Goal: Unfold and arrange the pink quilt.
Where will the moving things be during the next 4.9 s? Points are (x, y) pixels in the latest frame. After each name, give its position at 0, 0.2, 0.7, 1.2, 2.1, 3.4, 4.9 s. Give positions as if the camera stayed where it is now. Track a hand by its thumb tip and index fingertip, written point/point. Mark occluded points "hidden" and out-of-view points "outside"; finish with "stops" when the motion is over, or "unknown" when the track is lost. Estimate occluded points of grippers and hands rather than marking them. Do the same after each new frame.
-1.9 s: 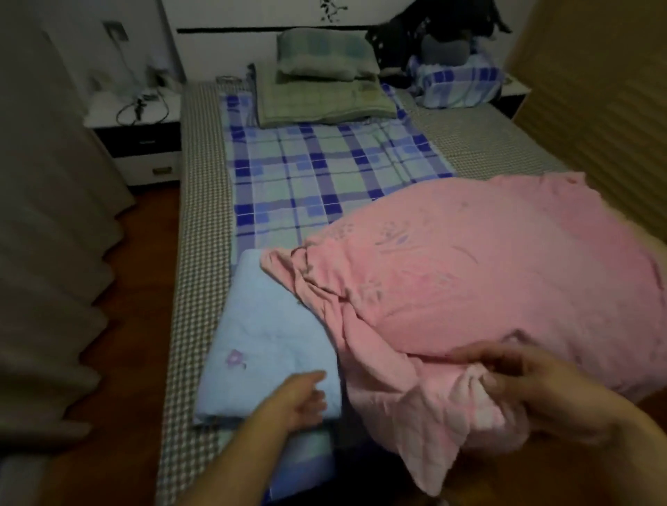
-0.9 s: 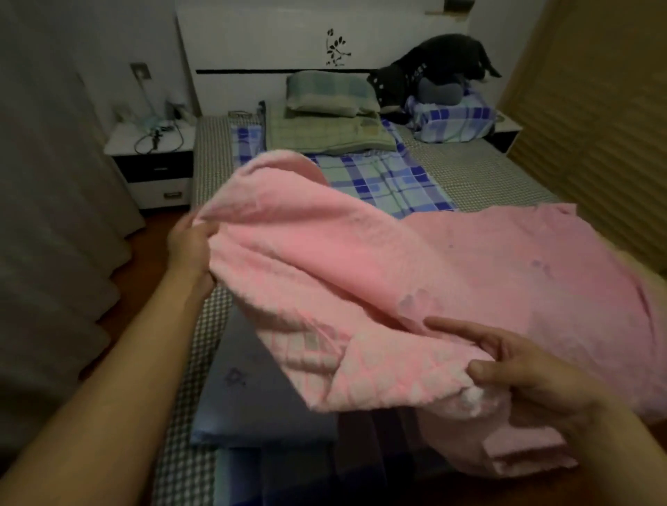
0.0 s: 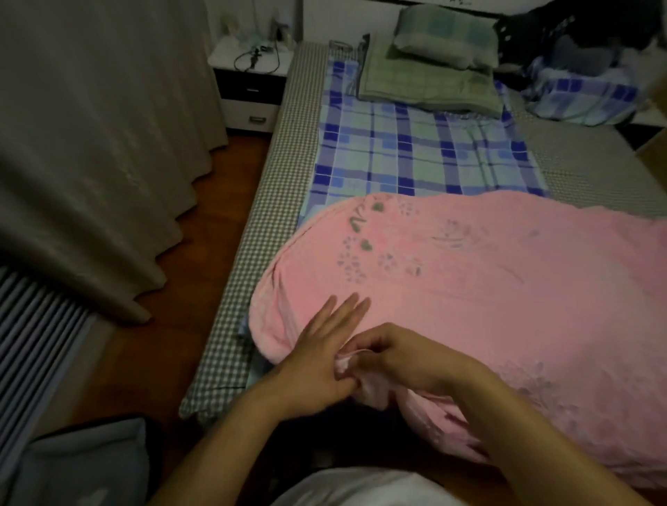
pink floral quilt: (474, 308) (497, 330) (533, 370) (644, 451) outside outside outside
left hand: (357, 378)/(370, 304) (354, 368)/(361, 330) (222, 439)/(229, 396) outside/(472, 470) (439, 451)/(449, 392) outside outside
right hand: (347, 360)/(339, 367) (360, 381)/(357, 360) (474, 428)/(459, 413) outside outside/(666, 444) outside unknown

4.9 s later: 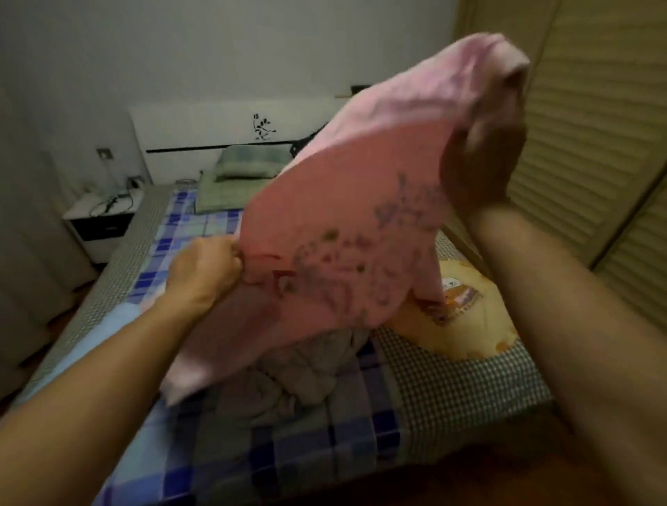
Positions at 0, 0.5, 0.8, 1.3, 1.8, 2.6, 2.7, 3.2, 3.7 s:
pink floral quilt: (349, 235) (333, 343) (331, 357) (320, 363) (322, 376) (250, 318) (250, 306) (159, 255) (151, 243)
left hand: (231, 252)/(231, 260) (305, 424)/(294, 418) (286, 473)/(282, 457) (105, 486)/(101, 483) outside/(105, 493) (10, 263)/(14, 278) (45, 288)/(50, 305) (113, 301)/(112, 293) (128, 308)/(128, 301)

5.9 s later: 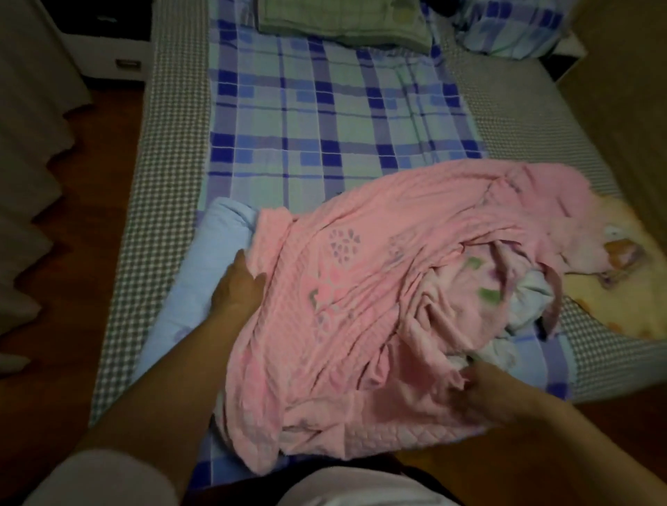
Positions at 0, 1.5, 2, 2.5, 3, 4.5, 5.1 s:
pink floral quilt: (391, 287) hidden hidden hidden outside outside outside

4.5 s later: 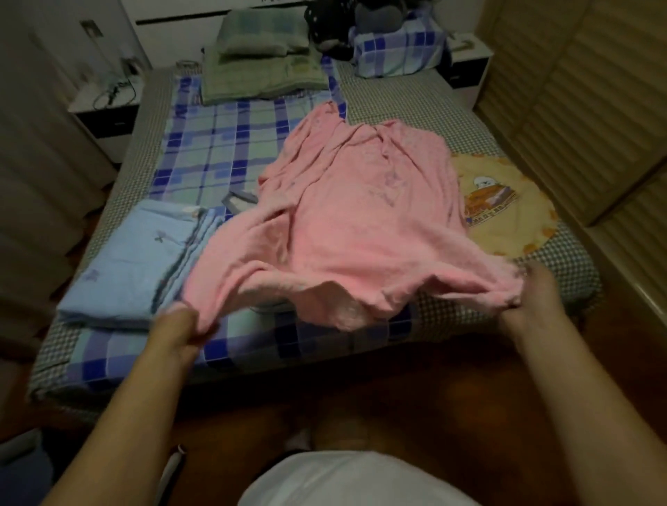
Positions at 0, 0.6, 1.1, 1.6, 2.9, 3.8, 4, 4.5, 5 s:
pink floral quilt: (360, 219) (368, 269) (327, 75) outside (277, 297) (210, 320) (209, 323) (178, 332) (160, 310)
left hand: (202, 317)/(201, 294) (228, 373)/(205, 386) unknown
right hand: (511, 256)/(486, 257) (509, 357)/(518, 357) unknown

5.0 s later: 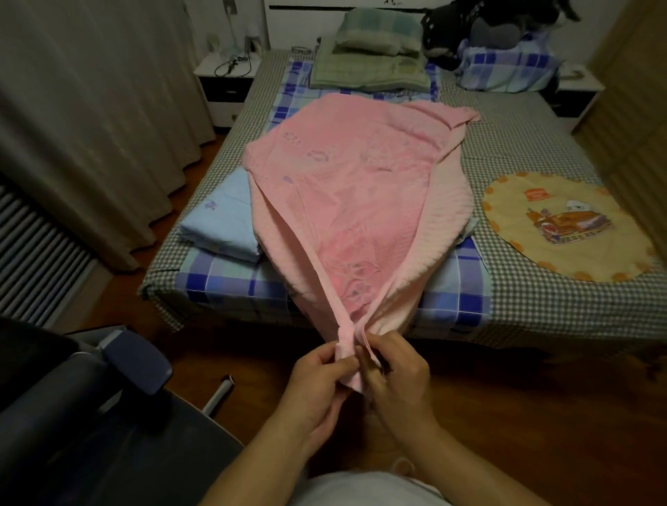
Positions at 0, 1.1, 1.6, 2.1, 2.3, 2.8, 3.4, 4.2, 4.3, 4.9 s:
pink floral quilt: (360, 203) (363, 212) (366, 203) (341, 189) (331, 182) (326, 200) (339, 222) outside outside (350, 174)
left hand: (359, 362)/(369, 343) (346, 343)/(359, 337) (326, 337)/(334, 333) (268, 298)/(276, 302) (260, 308)/(268, 300) (229, 375)/(226, 360) (262, 410)/(249, 407) outside outside (191, 227)/(197, 226)
right hand: (361, 347)/(359, 338) (349, 366)/(345, 351) (371, 318)/(355, 293) (368, 246)/(368, 242) (346, 202)/(343, 200) (298, 236)/(292, 233) (274, 218)/(273, 216) outside outside (418, 240)/(412, 232)

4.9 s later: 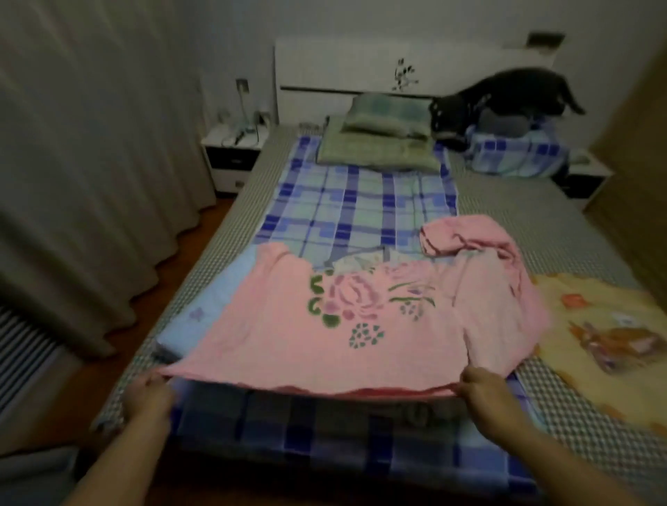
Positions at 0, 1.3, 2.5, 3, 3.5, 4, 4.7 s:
pink floral quilt: (375, 313) (372, 336) (453, 289) (455, 290) (468, 281) (461, 264) outside
left hand: (161, 384)/(170, 378) (238, 355)/(255, 344) (412, 363)/(391, 355) (397, 364)/(381, 347) (392, 352)/(380, 339) (379, 285)/(368, 288) outside
right hand: (467, 414)/(459, 402) (457, 401)/(448, 387) (491, 307)/(492, 318) (505, 319)/(500, 319) (525, 288)/(518, 289) (570, 235)/(567, 233) outside

